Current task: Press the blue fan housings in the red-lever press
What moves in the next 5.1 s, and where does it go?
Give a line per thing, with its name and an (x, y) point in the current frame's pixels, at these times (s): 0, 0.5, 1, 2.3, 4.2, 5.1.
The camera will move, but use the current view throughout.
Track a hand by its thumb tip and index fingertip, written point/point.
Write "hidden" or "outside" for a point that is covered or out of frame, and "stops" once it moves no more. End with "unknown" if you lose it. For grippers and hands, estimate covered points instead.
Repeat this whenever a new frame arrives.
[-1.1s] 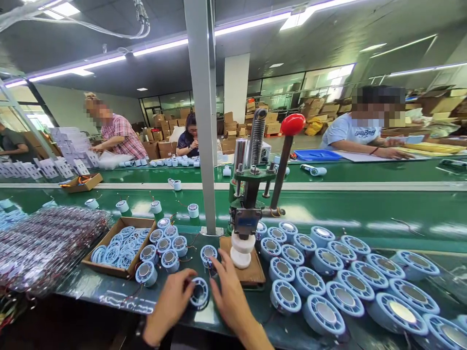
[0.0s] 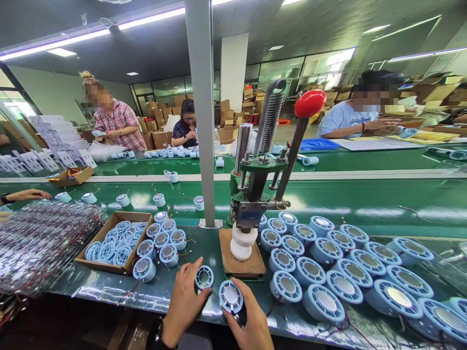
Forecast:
red-knobbed press lever: (309, 103) (309, 103) (309, 103) (346, 121) (311, 101) (311, 101)
blue fan housing: (231, 297) (225, 295) (214, 279) (241, 251) hidden hidden
blue fan housing: (198, 202) (198, 202) (198, 202) (198, 202) (198, 202) (221, 289)
blue ring grille cover: (204, 278) (219, 286) (215, 274) hidden hidden hidden
left hand: (206, 288)/(202, 259) (212, 300)/(225, 259) (217, 289)/(218, 262) (222, 255)/(221, 228) (178, 294)/(192, 285) (195, 293)/(197, 263)
right hand: (232, 305)/(230, 280) (224, 300)/(226, 270) (252, 274)/(245, 239) (326, 132)/(337, 92) (304, 285)/(301, 271) (221, 300)/(217, 278)

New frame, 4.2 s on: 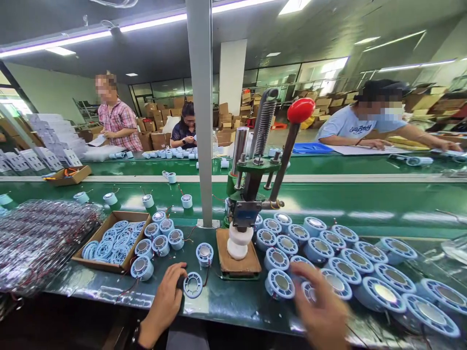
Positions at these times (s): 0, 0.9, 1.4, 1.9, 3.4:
blue fan housing: (205, 254) (218, 288) (221, 287) (220, 289) (221, 291)
blue ring grille cover: (193, 285) (196, 278) (220, 284) (221, 285) (220, 288)
left hand: (176, 293)/(190, 284) (192, 292)/(195, 262) (218, 294)/(214, 266) (220, 297)/(212, 280) (223, 298)/(219, 273)
right hand: (297, 281)/(295, 268) (218, 298)/(215, 276) (221, 297)/(222, 273) (219, 291)/(227, 270) (223, 295)/(223, 270)

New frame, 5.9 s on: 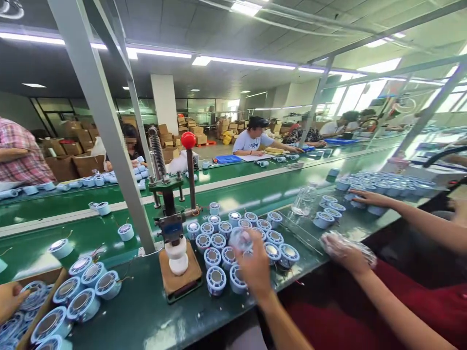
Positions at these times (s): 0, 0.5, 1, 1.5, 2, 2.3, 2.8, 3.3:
blue fan housing: (241, 241) (272, 216) hidden hidden hidden hidden hidden hidden
blue fan housing: (215, 208) (215, 208) (218, 200) (172, 325) (168, 323) stops
blue ring grille cover: hidden hidden (150, 323) (149, 320) (170, 318) stops
right hand: (237, 244)/(243, 229) (266, 213)/(270, 207) (218, 202)/(221, 197) (191, 344)/(162, 345) (176, 331)/(173, 299) (177, 332)/(176, 295) (177, 332)/(172, 296) (179, 337)/(170, 299)

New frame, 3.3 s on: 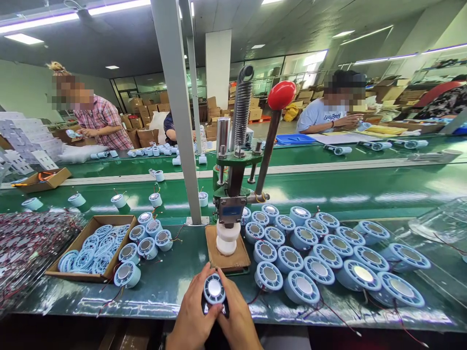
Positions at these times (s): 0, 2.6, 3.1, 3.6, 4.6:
blue fan housing: (215, 293) (298, 238) hidden hidden hidden
blue fan housing: (203, 198) (203, 198) (203, 198) (284, 186) (216, 295)
blue ring grille cover: (214, 288) (290, 233) hidden hidden hidden
blue ring grille cover: hidden hidden hidden (198, 281) (214, 291)
right hand: (221, 305)/(215, 271) (284, 239)/(284, 219) (321, 173)/(326, 164) (281, 192)/(279, 185) (218, 301)/(218, 275)

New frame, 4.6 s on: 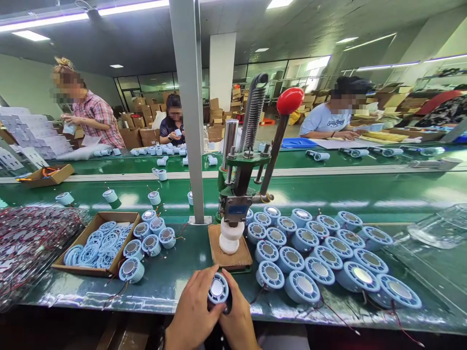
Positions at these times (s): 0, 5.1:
blue fan housing: (191, 197) (285, 198)
left hand: (215, 305)/(220, 269) (196, 290)/(197, 262)
right hand: (221, 297)/(221, 272) (286, 220)/(277, 203)

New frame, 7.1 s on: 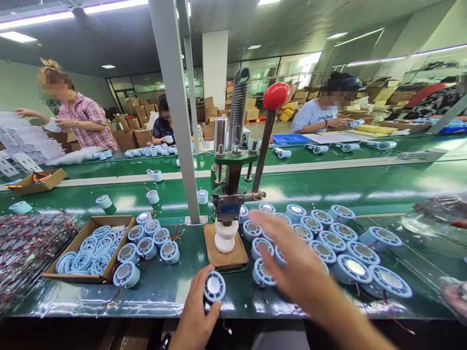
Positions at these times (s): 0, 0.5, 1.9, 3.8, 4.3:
red-knobbed press lever: (276, 96) (252, 109) (374, 257) (265, 104) (265, 104)
blue fan housing: (214, 291) (211, 281) (224, 242) hidden hidden
left hand: (214, 301)/(213, 269) (212, 278)/(207, 252) (231, 250)/(222, 222) (119, 245)/(123, 249) unknown
right hand: (261, 243)/(243, 215) (263, 71)/(246, 93) (328, 202)/(319, 182) (409, 258)/(411, 251) unknown

